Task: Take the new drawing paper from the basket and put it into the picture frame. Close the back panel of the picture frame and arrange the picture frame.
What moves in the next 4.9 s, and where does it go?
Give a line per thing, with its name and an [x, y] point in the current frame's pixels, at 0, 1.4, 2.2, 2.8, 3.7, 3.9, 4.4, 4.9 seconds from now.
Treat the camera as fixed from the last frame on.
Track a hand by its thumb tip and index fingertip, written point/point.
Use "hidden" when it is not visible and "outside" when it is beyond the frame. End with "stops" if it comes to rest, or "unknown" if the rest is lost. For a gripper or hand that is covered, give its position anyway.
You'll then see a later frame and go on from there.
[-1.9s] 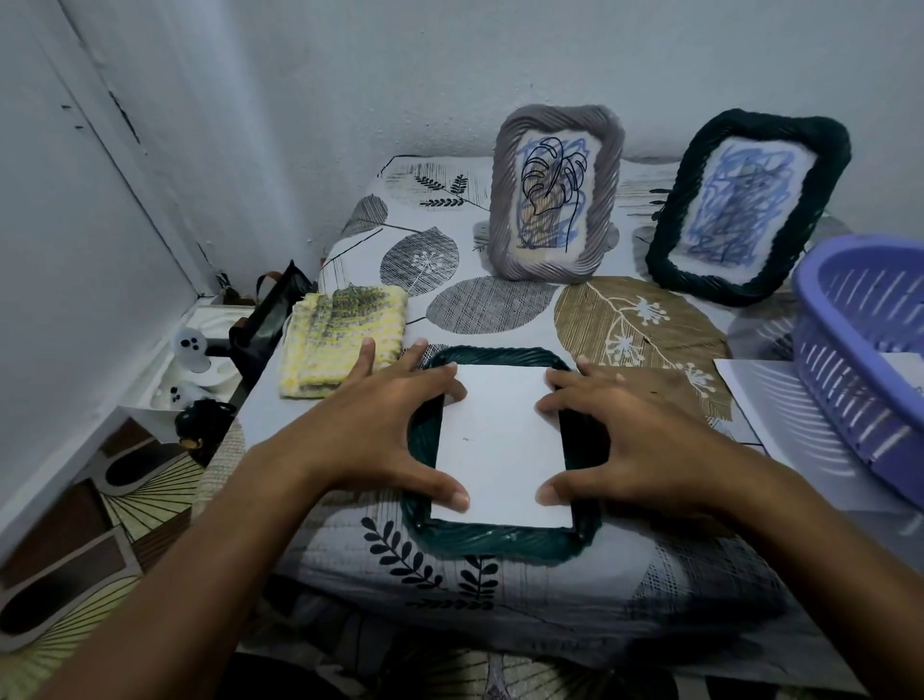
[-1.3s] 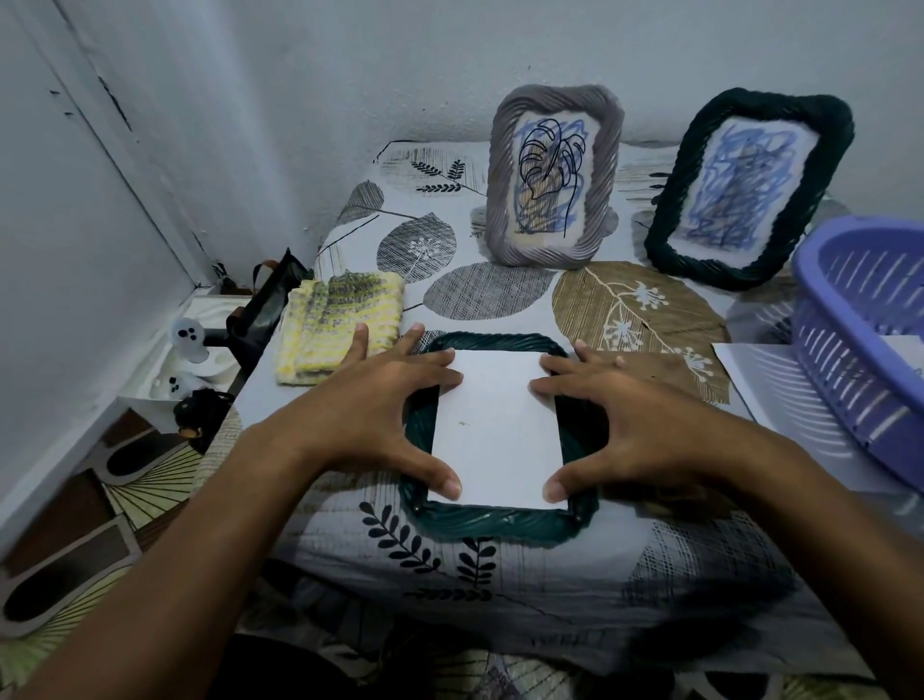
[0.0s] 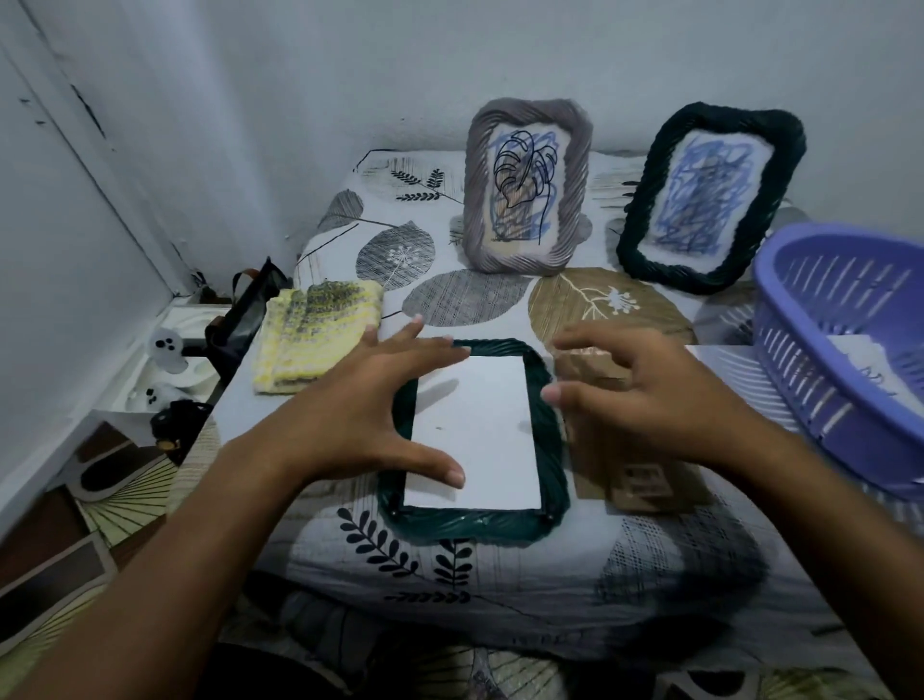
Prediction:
brown cardboard back panel: [632, 447] [644, 406] [634, 349] [536, 345] [483, 419] [478, 423] [475, 427] [472, 433]
left hand: [469, 480]/[474, 343] [684, 484]/[655, 428] [609, 352]/[566, 298] [512, 371]/[505, 336] [432, 423]/[420, 410] [431, 427]/[416, 411] [429, 434]/[409, 418] [433, 435]/[417, 427]
right hand: [538, 393]/[541, 339] [663, 437]/[665, 434] [668, 380]/[660, 363] [542, 397]/[571, 382] [527, 413]/[541, 398] [521, 419]/[537, 405] [514, 426]/[530, 414] [511, 426]/[527, 419]

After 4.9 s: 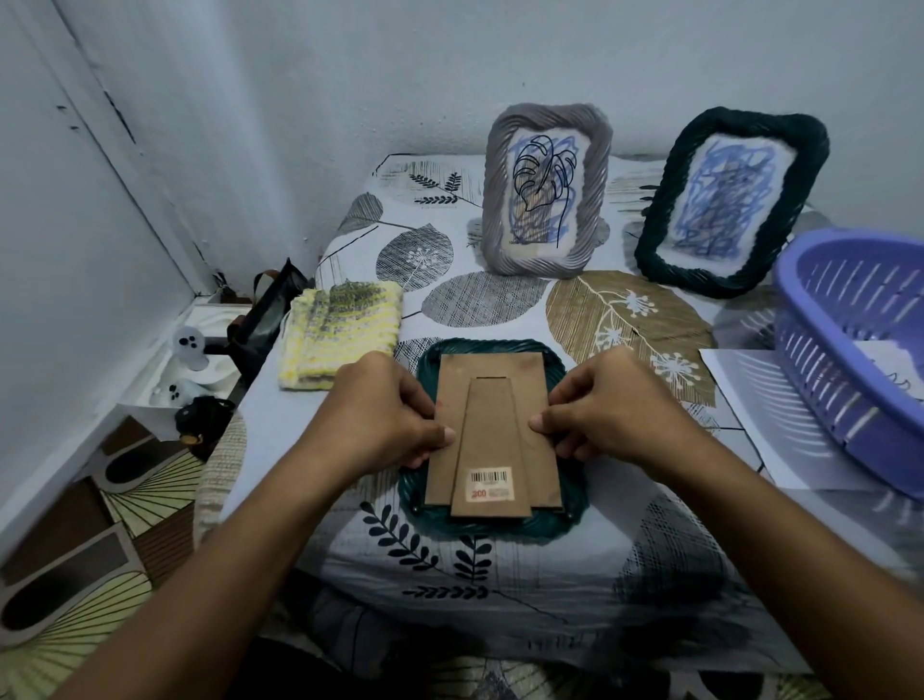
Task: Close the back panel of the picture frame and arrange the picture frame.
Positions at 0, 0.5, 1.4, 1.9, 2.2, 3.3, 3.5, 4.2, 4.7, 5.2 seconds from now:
left hand: [453, 433]/[438, 424] [457, 436]/[442, 426] [452, 381]/[443, 373] [432, 361]/[446, 347] [436, 362]/[447, 348] [442, 356]/[447, 353] [442, 356]/[447, 351] [444, 361]/[448, 353] [445, 361]/[451, 347] [428, 486]/[418, 471]
right hand: [530, 425]/[545, 419] [528, 424]/[543, 422] [546, 387]/[554, 383] [550, 359]/[539, 344] [548, 366]/[535, 349] [545, 358]/[541, 356] [544, 356]/[540, 356] [542, 355]/[538, 354] [542, 355]/[536, 350] [565, 474]/[566, 473]

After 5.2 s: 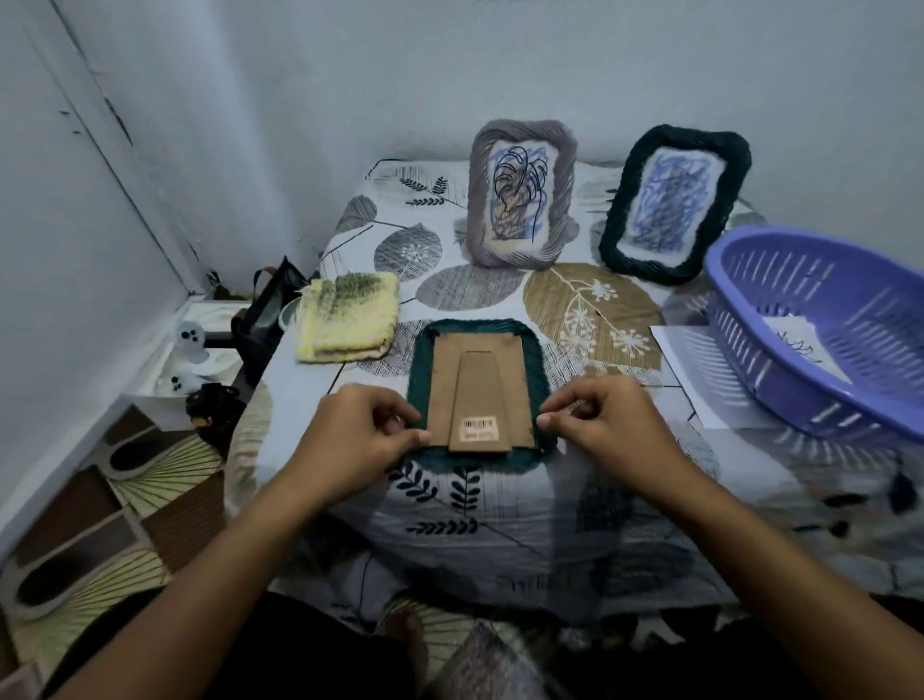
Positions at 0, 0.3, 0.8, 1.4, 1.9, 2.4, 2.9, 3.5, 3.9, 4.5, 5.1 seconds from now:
left hand: [428, 433]/[419, 421] [428, 442]/[418, 431] [453, 471]/[422, 437] [451, 469]/[423, 434] [452, 470]/[431, 430] [451, 463]/[429, 413] [452, 468]/[429, 416] [440, 469]/[421, 438] [440, 468]/[429, 438] stops
right hand: [537, 419]/[538, 417] [534, 446]/[543, 438] [524, 462]/[540, 429] [525, 460]/[530, 425] [526, 462]/[534, 434] [526, 461]/[534, 436] [531, 460]/[532, 435] stops

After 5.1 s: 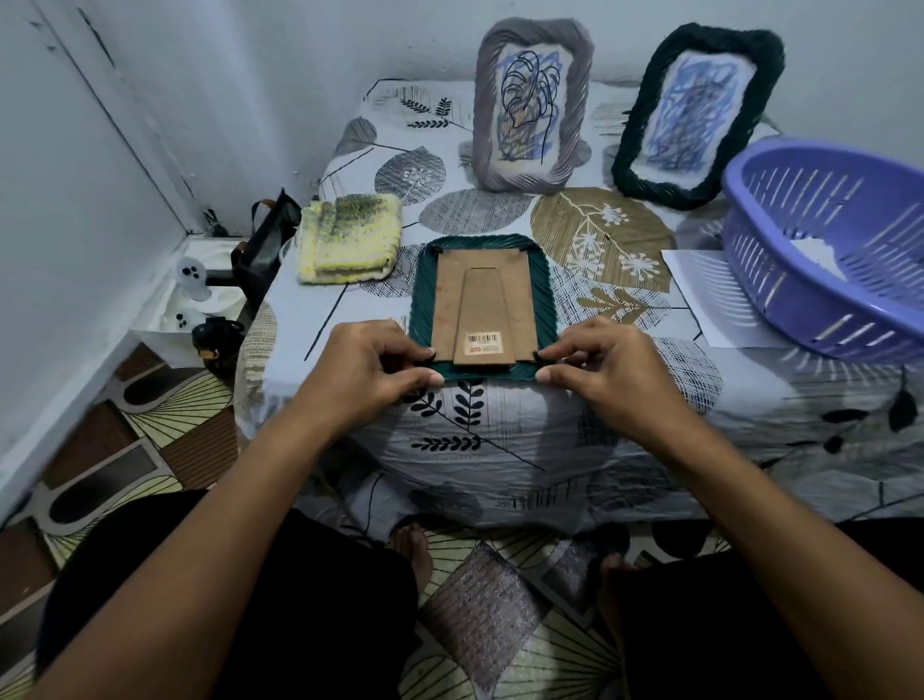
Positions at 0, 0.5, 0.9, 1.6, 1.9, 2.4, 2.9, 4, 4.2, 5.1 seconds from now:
dark green picture frame: [484, 307] [484, 307] [484, 307] [484, 307] [484, 307] [484, 301] [474, 293] [500, 236] [527, 261] [535, 302]
drawing paper with blue scribbles: hidden hidden hidden hidden hidden hidden hidden [518, 188] [545, 218] [548, 259]
left hand: [441, 377]/[433, 349] [451, 381]/[437, 347] [448, 377]/[434, 348] [419, 297]/[411, 291] [417, 306]/[414, 295] [470, 265]/[468, 258] [554, 266]/[524, 277] [426, 203]/[441, 224] [452, 242]/[456, 261] [509, 302]/[482, 275]
right hand: [535, 370]/[535, 350] [528, 378]/[533, 348] [532, 373]/[532, 346] [570, 308]/[566, 303] [562, 318]/[558, 310] [559, 296]/[554, 296] [601, 257]/[549, 278] [572, 243]/[552, 250] [593, 254]/[581, 259] [577, 305]/[583, 277]

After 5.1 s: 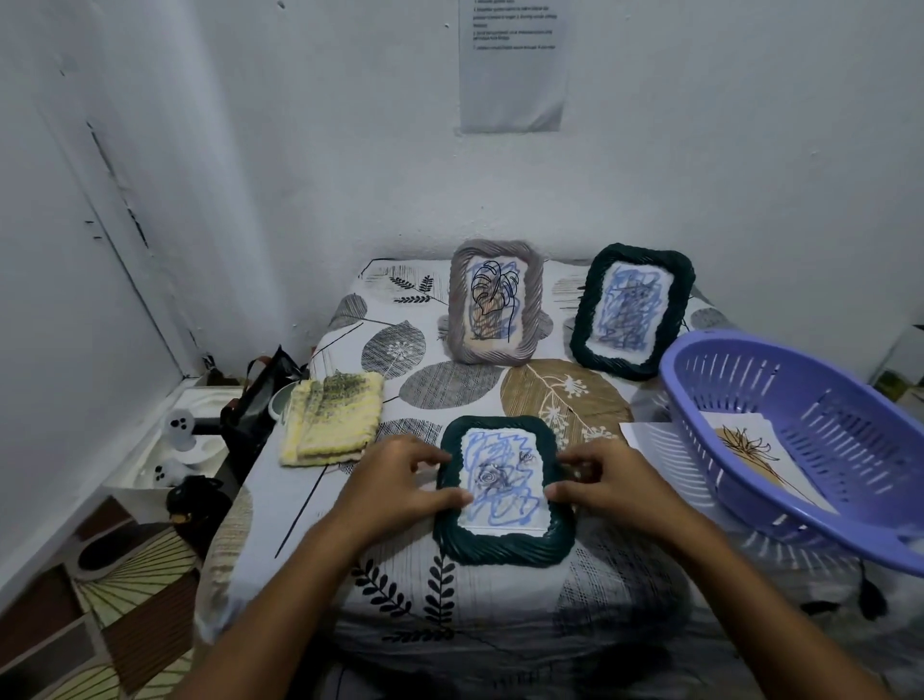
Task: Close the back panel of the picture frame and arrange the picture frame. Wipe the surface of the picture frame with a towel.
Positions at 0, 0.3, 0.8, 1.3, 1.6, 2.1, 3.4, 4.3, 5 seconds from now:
drawing paper with blue scribbles: [502, 481] [503, 482] [492, 475] [476, 478] stops
yellow towel: [332, 417] [332, 417] [332, 417] [331, 411] [333, 411] [469, 390] [516, 415] [509, 428] [511, 489]
left hand: [477, 494]/[453, 457] [480, 561]/[452, 437] [475, 545]/[449, 432] [351, 448]/[319, 410] [339, 429]/[312, 408] [404, 438]/[399, 395] [469, 551]/[448, 440] [473, 546]/[454, 439] [467, 556]/[454, 443]
right hand: [542, 492]/[547, 457] [537, 576]/[549, 447] [530, 554]/[544, 441] [380, 420]/[378, 422] [354, 402]/[361, 405] [486, 364]/[473, 369] [478, 437]/[466, 414] [470, 459]/[457, 434] [473, 531]/[455, 500]

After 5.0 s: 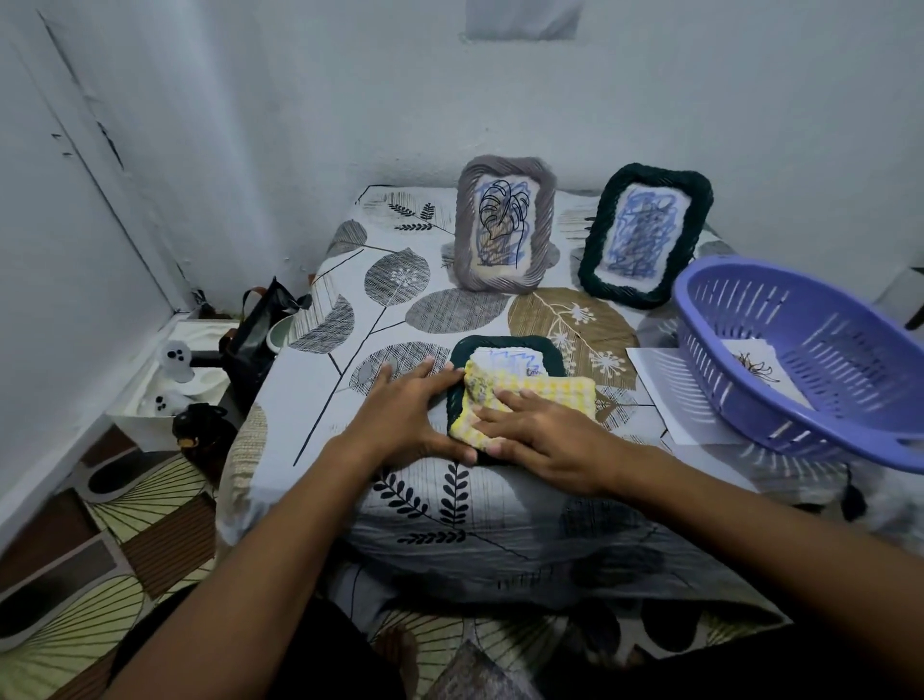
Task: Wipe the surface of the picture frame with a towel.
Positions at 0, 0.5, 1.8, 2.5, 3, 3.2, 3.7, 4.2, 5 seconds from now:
yellow towel: [523, 404] [535, 414] [561, 368] [520, 345] [522, 358] [519, 388] [520, 412] [515, 365] [506, 347]
right hand: [486, 441]/[466, 416] [504, 451]/[482, 428] [536, 387]/[524, 374] [480, 368]/[473, 357] [484, 383]/[475, 368] [484, 414]/[470, 399] [489, 441]/[470, 433] [482, 385]/[469, 373] [479, 354]/[476, 352]

